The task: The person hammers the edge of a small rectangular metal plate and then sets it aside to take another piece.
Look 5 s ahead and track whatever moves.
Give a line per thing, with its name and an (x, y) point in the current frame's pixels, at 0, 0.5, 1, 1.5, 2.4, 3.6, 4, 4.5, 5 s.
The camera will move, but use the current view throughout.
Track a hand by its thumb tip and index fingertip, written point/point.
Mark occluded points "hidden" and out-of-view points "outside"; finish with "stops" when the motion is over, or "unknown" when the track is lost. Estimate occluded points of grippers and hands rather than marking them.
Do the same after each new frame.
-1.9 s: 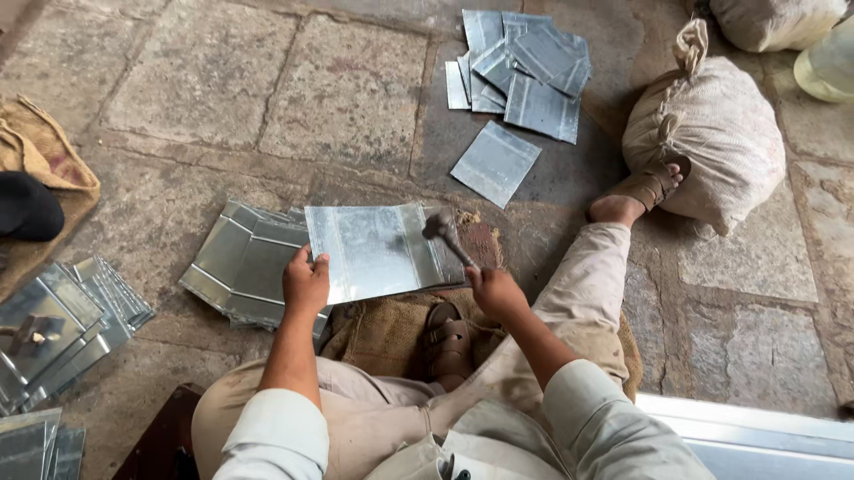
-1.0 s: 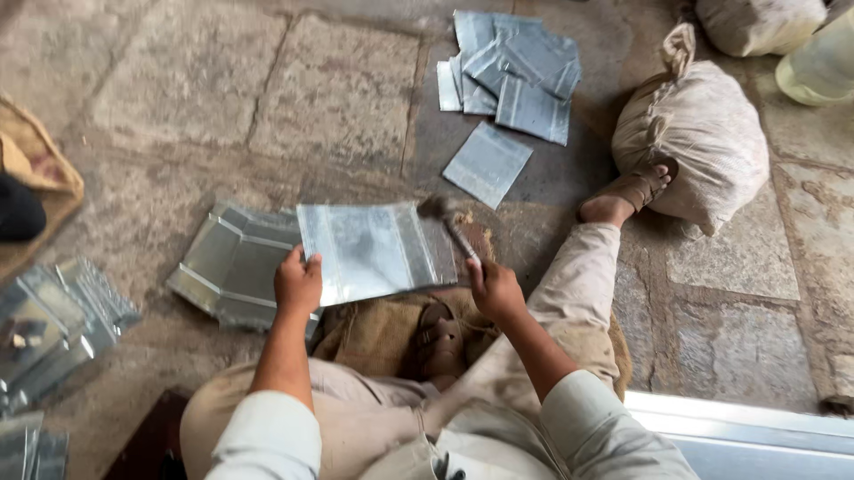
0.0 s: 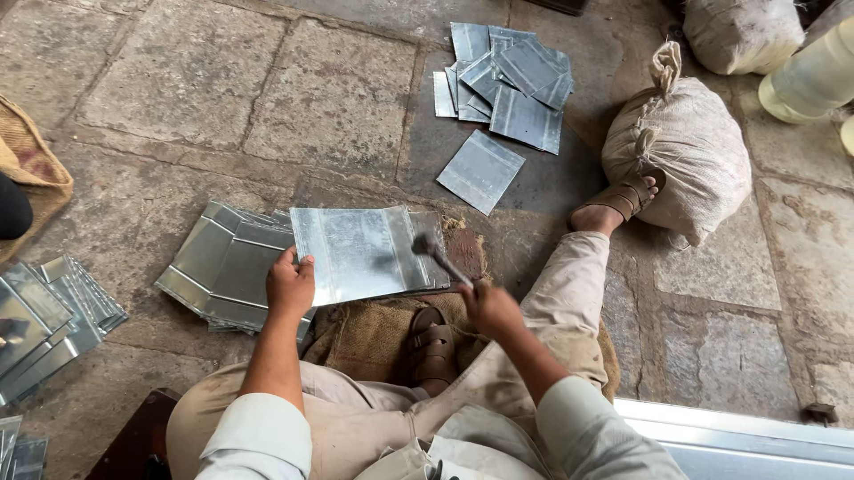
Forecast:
hammer: (442, 260) (457, 247) (459, 263) (447, 268) (481, 292) (479, 291) (495, 280) (666, 140) (447, 261)
small rectangular metal plate: (358, 252) (357, 254) (359, 253) (359, 256) (360, 265) (386, 272) (388, 261) (371, 258) (366, 257)
left hand: (311, 258)/(304, 248) (310, 259)/(305, 251) (310, 260)/(303, 250) (310, 259)/(303, 250) (321, 271)/(318, 270) (351, 270)/(333, 272) (344, 264)/(325, 271) (348, 267)/(310, 277) (341, 261)/(306, 273)
right hand: (463, 285)/(475, 294) (470, 285)/(477, 300) (469, 291)/(477, 299) (469, 300)/(483, 314) (490, 307)/(478, 324) (490, 298)/(482, 303) (492, 290)/(488, 293) (649, 198)/(636, 197) (455, 285)/(457, 279)

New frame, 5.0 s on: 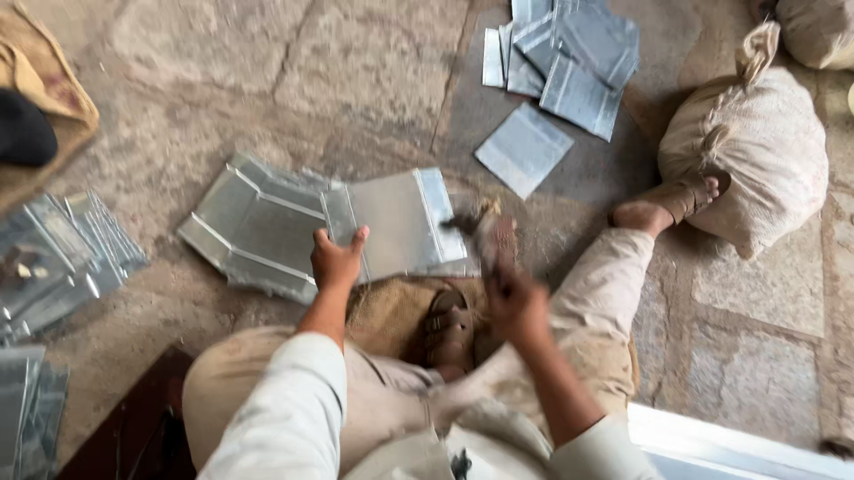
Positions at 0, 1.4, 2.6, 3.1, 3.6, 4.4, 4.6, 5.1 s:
hammer: (484, 247) (505, 229) (506, 208) (461, 260) (610, 297) (468, 260) (554, 177) (493, 225)
small rectangular metal plate: (394, 224) (392, 227) (397, 229) (399, 234) (403, 238) stops
left hand: (368, 226)/(329, 231) (367, 229)/(319, 217) (368, 234)/(325, 216) (370, 232)/(330, 211) (373, 235)/(332, 215) (373, 236)/(333, 212) (377, 237)/(337, 212) (381, 240)/(334, 213)
right hand: (489, 274)/(491, 267) (521, 275)/(523, 255) (520, 251)/(516, 254) (480, 286)/(481, 282) (564, 291)/(565, 289) (482, 288)/(486, 273) (565, 241)/(563, 228) (503, 269)/(498, 270)

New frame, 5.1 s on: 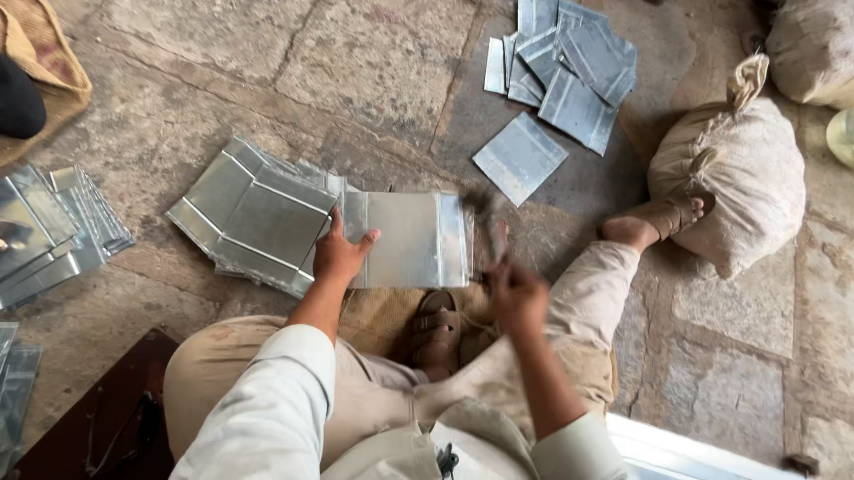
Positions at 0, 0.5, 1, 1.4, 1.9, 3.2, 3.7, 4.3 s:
hammer: (491, 227) (486, 255) (744, 298) (529, 183) (483, 236) (484, 221) (491, 237) (562, 243)
right hand: (499, 270)/(494, 271) (486, 289)/(484, 274) (627, 301)/(628, 284) (538, 240)/(542, 234) (486, 270)/(490, 263) (491, 263)/(491, 257) (496, 265)/(491, 245) (527, 270)/(517, 259)

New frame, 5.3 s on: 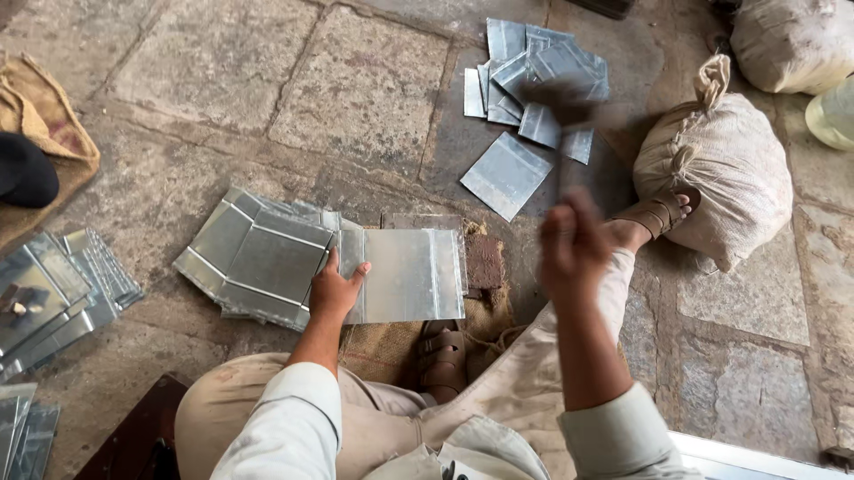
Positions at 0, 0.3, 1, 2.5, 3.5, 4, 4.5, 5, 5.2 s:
hammer: (563, 133) (504, 223) (453, 239) (448, 257) (468, 255) (445, 276) (457, 295) (483, 275) (485, 274)
small rectangular metal plate: (400, 276) (402, 273) (399, 276) (399, 270) (393, 264) (378, 259) (376, 255) (370, 253) (369, 252)
left hand: (371, 263)/(331, 243) (372, 265)/(333, 246) (369, 264)/(331, 246) (362, 258)/(326, 247) (349, 254)/(325, 252) (339, 250)/(316, 260) (336, 254)/(308, 261) (331, 250)/(307, 260) (323, 251)/(309, 256)
right hand: (557, 212)/(548, 219) (497, 258)/(485, 257) (470, 263)/(472, 258) (472, 283)/(475, 270) (476, 292)/(480, 281) (471, 314)/(477, 301) (480, 328)/(483, 312) (490, 308)/(489, 301) (491, 313)/(490, 315)

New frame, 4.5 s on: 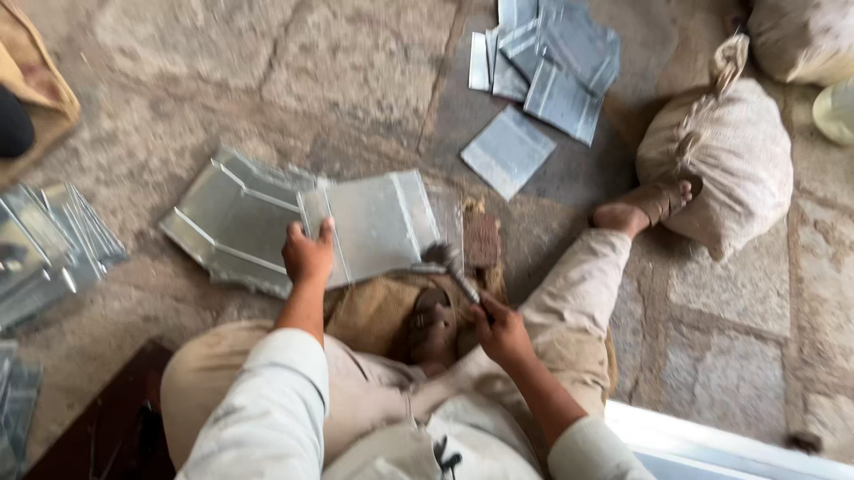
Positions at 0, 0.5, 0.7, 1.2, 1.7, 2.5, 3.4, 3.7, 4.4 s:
hammer: (454, 273) (482, 254) (483, 253) (503, 300) (512, 289) (493, 294) (499, 288) stops
small rectangular metal plate: (372, 228) (366, 226) (365, 225) (360, 221) (557, 67) stops
left hand: (332, 226)/(303, 232) (327, 222)/(302, 230) (318, 222)/(304, 226) (330, 221)/(333, 211) (480, 226)/(477, 216) (233, 240)/(199, 260) (216, 250)/(203, 277) (210, 250)/(197, 274) (206, 257)/(187, 275)
right hand: (476, 307)/(479, 292) (487, 288)/(487, 281) (487, 292)/(486, 294) (488, 314)/(487, 319) (501, 325)/(505, 310) (488, 311)/(487, 317) stops

